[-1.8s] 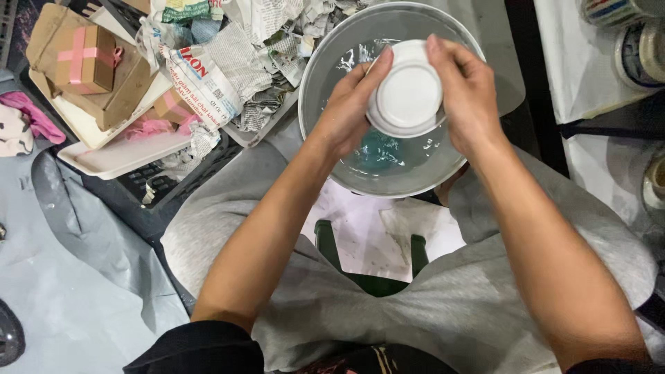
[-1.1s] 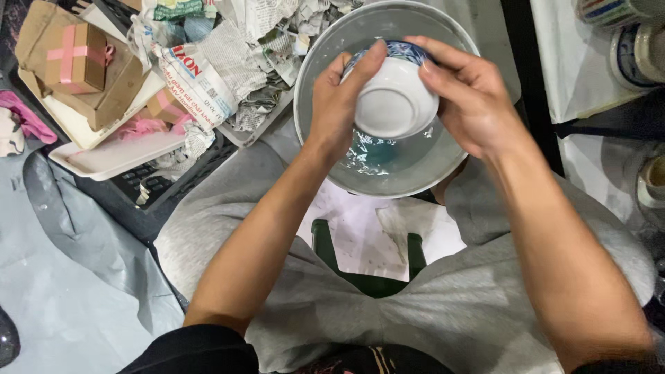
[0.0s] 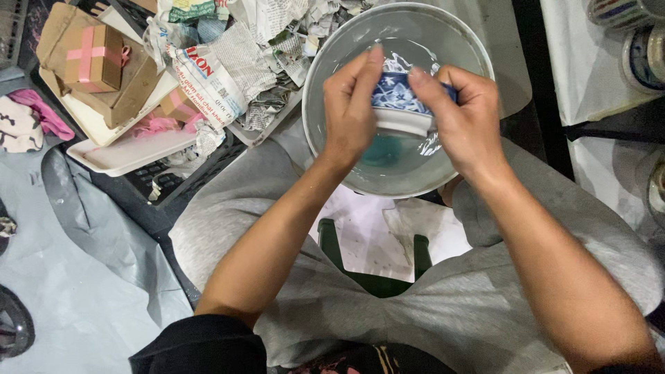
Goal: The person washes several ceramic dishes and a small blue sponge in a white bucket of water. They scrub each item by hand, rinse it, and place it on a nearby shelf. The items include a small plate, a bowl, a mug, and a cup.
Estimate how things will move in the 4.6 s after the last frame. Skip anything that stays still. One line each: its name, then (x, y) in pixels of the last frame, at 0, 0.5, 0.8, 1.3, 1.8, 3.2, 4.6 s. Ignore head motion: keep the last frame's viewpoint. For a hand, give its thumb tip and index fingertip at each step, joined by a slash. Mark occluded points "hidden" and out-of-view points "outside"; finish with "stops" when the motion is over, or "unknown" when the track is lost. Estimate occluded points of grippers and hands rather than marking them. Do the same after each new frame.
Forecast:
blue and white ceramic bowl: (405, 104) (425, 100) (417, 121) (415, 88) (405, 90) (373, 114) (383, 117)
left hand: (375, 59)/(386, 82) (382, 53)/(406, 75) (407, 65)/(401, 99) (370, 47)/(400, 49) (383, 63)/(413, 39) (351, 111)/(357, 90) (368, 102)/(363, 99)
right hand: (418, 82)/(437, 114) (478, 53)/(443, 64) (432, 72)/(431, 112) (452, 53)/(428, 85) (370, 153)/(369, 107) (404, 154)/(414, 133) (394, 117)/(406, 111)

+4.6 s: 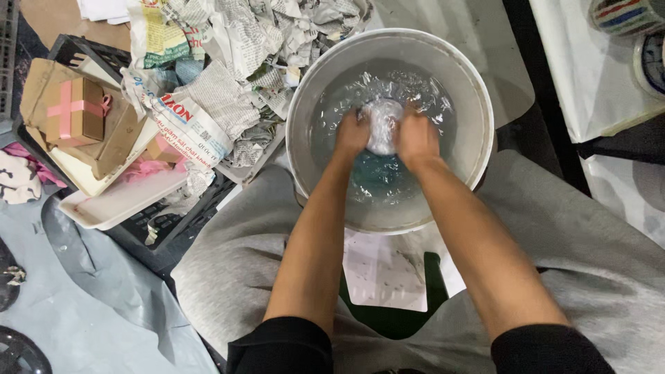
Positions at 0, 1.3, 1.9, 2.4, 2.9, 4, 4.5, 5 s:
blue and white ceramic bowl: (382, 126) (380, 128) (375, 125) (371, 122) (377, 133) (415, 98) (421, 159) (408, 128)
left hand: (365, 111)/(360, 107) (363, 96)/(368, 112) (348, 98)/(346, 122) (357, 89)/(347, 109) (370, 120)/(365, 122) (365, 119)/(400, 79) (342, 148)/(375, 123) (347, 145)/(358, 101)
right hand: (393, 126)/(406, 118) (389, 96)/(383, 110) (363, 131)/(396, 100) (376, 112)/(374, 110) (377, 164)/(373, 131) (443, 110)/(432, 69) (451, 157)/(466, 146) (438, 148)/(442, 111)

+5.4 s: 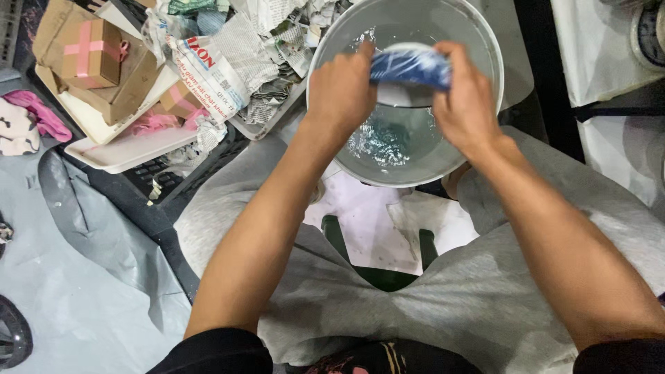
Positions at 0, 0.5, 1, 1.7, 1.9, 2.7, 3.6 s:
blue and white ceramic bowl: (408, 75) (430, 46) (416, 61) (414, 74) (405, 84) (405, 64) outside
left hand: (367, 82)/(364, 58) (375, 93)/(348, 33) (382, 93)/(358, 24) (387, 102)/(373, 26) (387, 105)/(371, 25) (386, 108)/(378, 33) (413, 17)/outside
right hand: (443, 80)/(437, 45) (459, 42)/(464, 27) (425, 54)/(438, 44) (427, 78)/(433, 45) (427, 78)/(433, 57) (426, 77)/(425, 44) (573, 5)/outside

